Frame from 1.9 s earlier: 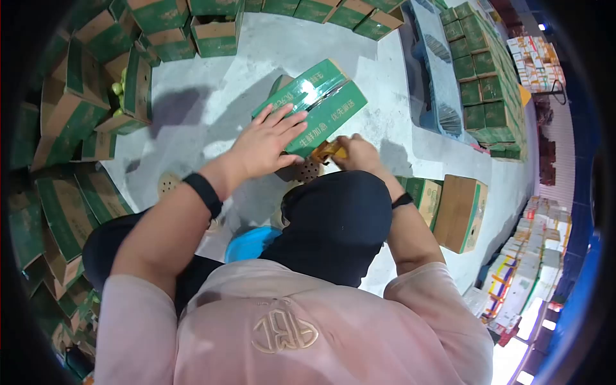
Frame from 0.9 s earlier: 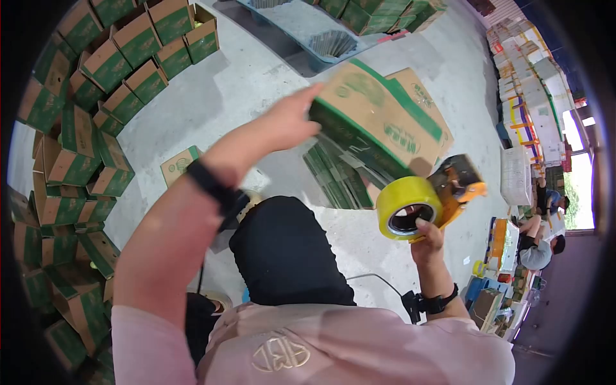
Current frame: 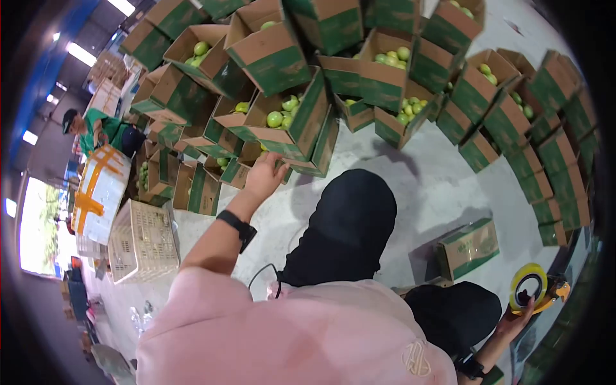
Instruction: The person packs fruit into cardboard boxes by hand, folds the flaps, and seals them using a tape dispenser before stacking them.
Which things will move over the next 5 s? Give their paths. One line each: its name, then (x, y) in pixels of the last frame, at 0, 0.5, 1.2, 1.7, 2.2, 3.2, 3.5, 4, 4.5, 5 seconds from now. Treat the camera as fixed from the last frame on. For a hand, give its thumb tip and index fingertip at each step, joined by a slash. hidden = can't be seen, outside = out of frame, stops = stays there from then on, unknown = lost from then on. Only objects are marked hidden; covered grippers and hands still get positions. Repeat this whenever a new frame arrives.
yellow tape dispenser: (535, 290) (532, 257) (532, 302) (516, 270) (521, 245) (512, 253) (510, 264) (524, 191) (515, 202) (501, 308)
green cardboard fruit box: (268, 46) (266, 41) (523, 200) (496, 250) (487, 253) (487, 247) (485, 250) (486, 242) stops
left hand: (291, 164)/(284, 153) (293, 18)/(281, 26) (509, 195)/(500, 182) (488, 254)/(497, 247) (488, 279)/(495, 269) (494, 229)/(503, 209) (491, 242)/(505, 227) (476, 259)/(495, 249) (478, 259)/(495, 247) (470, 250)/(483, 244)
right hand: (532, 302)/(532, 294) (530, 270)/(533, 261) (531, 311)/(530, 306) (512, 286)/(521, 280) (527, 260)/(536, 254) (511, 271)/(521, 262) (504, 279)/(519, 270) (532, 181)/(533, 182) (508, 189)/(513, 186) (500, 320)/(511, 300)

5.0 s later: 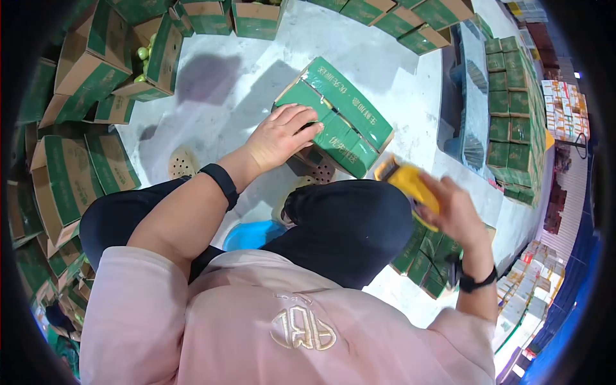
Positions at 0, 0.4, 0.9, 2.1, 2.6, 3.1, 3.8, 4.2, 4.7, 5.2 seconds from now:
yellow tape dispenser: (409, 188) (390, 148) (321, 62) (397, 110) (503, 321) (468, 306) (415, 124) (407, 116) (381, 112) (336, 97)
green cardboard fruit box: (333, 117) (333, 110) (326, 117) (346, 125) (521, 261) (491, 271) stops
green cardboard fruit box: (64, 189) (64, 189) (64, 189) (64, 189) hidden hidden (57, 191) (103, 103) (317, 118) (311, 129)
left hand: (307, 145)/(319, 128) (284, 135)/(294, 101) (310, 159)/(332, 136) (299, 130)/(291, 113) (537, 236)/(534, 214) (488, 249)/(496, 226) (65, 180)/(61, 183) (102, 157)/(105, 136) (290, 147)/(303, 125) (327, 168)/(329, 144)
right hand: (418, 203)/(418, 170) (382, 138)/(388, 125) (306, 36)/(312, 31) (400, 126)/(399, 121) (489, 328)/(503, 315) (459, 317)/(472, 314) (430, 140)/(421, 133) (422, 131)/(414, 124) (387, 133)/(399, 120) (359, 122)/(370, 97)

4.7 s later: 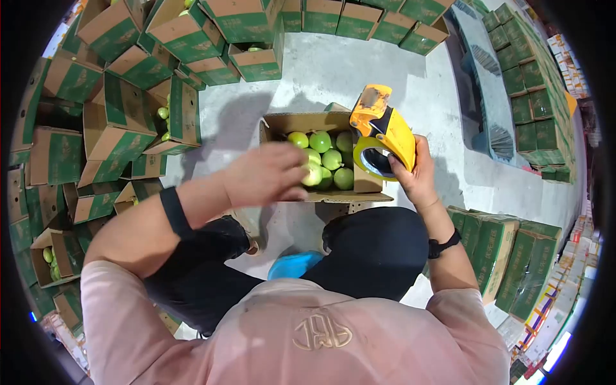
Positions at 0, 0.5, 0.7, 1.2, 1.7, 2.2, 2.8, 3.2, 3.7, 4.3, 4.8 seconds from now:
yellow tape dispenser: (382, 137) (335, 133) (377, 108) (384, 146) (348, 61) (296, 82) (424, 235) (416, 163) (325, 109) (388, 185) (402, 117)
green cardboard fruit box: (322, 157) (322, 165) (317, 153) (328, 151) (334, 139) (336, 148) (343, 147) (346, 142) (343, 161) (355, 148) (366, 155)
left hand: (300, 190)/(308, 168) (337, 203)/(340, 177) (306, 164)/(309, 125) (314, 134)/(296, 102) (341, 177)/(349, 144) (339, 181)/(348, 149) (316, 167)/(319, 148) (292, 187)/(301, 154) (330, 206)/(347, 182) (332, 199)/(343, 174) (338, 182)/(322, 158)
right hand: (391, 156)/(402, 140) (362, 152)/(368, 124) (387, 119)/(394, 114) (389, 164)/(402, 150) (355, 48)/(366, 39) (265, 76)/(287, 64) (427, 247)/(432, 219) (406, 158)/(409, 140) (299, 98)/(308, 87) (392, 190)/(405, 174) (408, 134)/(406, 130)

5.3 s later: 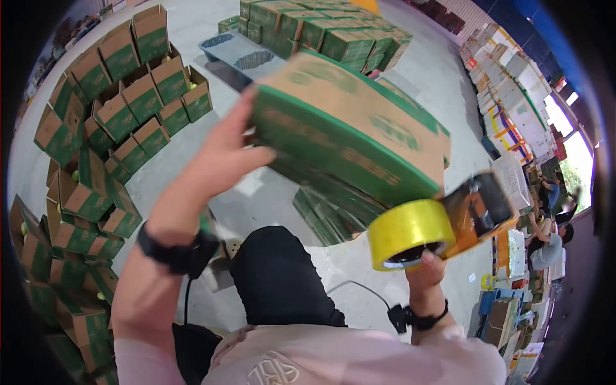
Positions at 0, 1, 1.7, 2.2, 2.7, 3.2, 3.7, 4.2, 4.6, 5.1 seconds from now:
yellow tape dispenser: (435, 225) (322, 176) (189, 220) (205, 207) (239, 180) (195, 212) (155, 151) (171, 223) (189, 210) (107, 220)
green cardboard fruit box: (348, 130) (381, 149) stops
green cardboard fruit box: (60, 123) (60, 123) (60, 123) (63, 125) (143, 200) (168, 249) (179, 247) (173, 250) (168, 233) (171, 234)
left hand: (269, 154)/(267, 87) (121, 234)/(113, 218) (65, 178)/(56, 168) (61, 108)/(55, 111) (128, 232)/(122, 228) (163, 282)/(156, 275) (187, 253)/(184, 231) (157, 254)/(138, 241) (179, 247)/(159, 225) (179, 248)/(171, 231)
right hand: (422, 257)/(417, 212) (329, 197)/(344, 159) (192, 218)/(190, 212) (211, 206)/(211, 202) (244, 186)/(244, 185) (213, 217)/(206, 200) (160, 161)/(164, 144) (188, 214)/(179, 196) (200, 227)/(194, 190) (94, 227)/(99, 216)

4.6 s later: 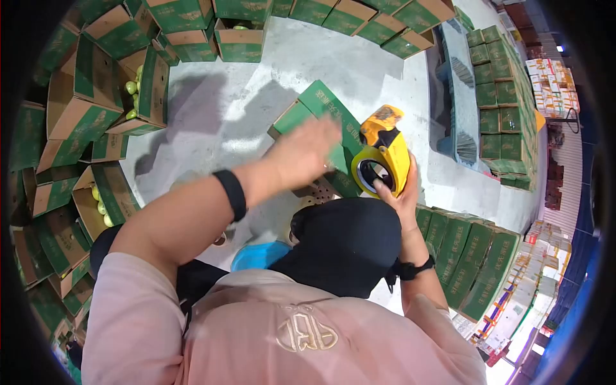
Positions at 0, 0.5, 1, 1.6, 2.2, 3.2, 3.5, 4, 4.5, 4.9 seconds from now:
yellow tape dispenser: (381, 156) (268, 38) (331, 115) (371, 183) (321, 109) (406, 133) (407, 248) (388, 179) (320, 134) (323, 85)
green cardboard fruit box: (322, 135) (316, 134) (316, 139) (334, 141) (334, 159) (355, 165) (390, 201) (406, 227) (377, 215) (378, 221)
left hand: (321, 162)/(336, 126) (318, 161)/(333, 140) (306, 168)/(319, 146) (296, 146)/(299, 116) (313, 196)/(335, 170) (330, 178)/(313, 149) (363, 190)/(382, 153) (388, 197)/(388, 184) (323, 157)/(316, 145) (317, 110)/(313, 98)
right hand: (376, 182)/(407, 151) (239, 26)/(259, 21) (334, 111)/(338, 86) (370, 183)/(376, 164) (294, 93)/(310, 83) (403, 153)/(403, 144) (402, 265)/(402, 250) (382, 193)/(382, 183) (344, 214)/(346, 205) (346, 233)/(347, 225)

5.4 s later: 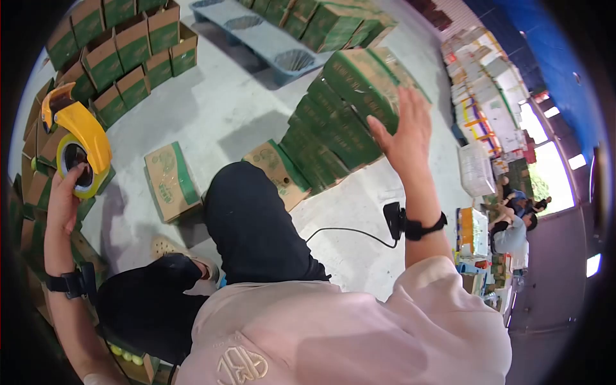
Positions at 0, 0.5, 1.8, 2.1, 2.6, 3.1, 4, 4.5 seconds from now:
yellow tape dispenser: (79, 142) (56, 153) (148, 212) (223, 157) (198, 133) (196, 123) (172, 145) (212, 106)
green cardboard fruit box: hidden hidden (37, 161) (37, 161) (37, 161) (46, 129) (151, 178) (150, 176)
left hand: (79, 164)/(85, 156) (53, 172)/(58, 165) (139, 235)/(131, 206) (234, 256)/(174, 148) unknown
right hand: (377, 119)/(403, 87) (383, 114)/(400, 89) (196, 277)/(162, 179) (232, 161)/(215, 144) (202, 146)/(184, 151) (203, 124)/(202, 127) (193, 146)/(185, 129) (215, 116)/(215, 102)

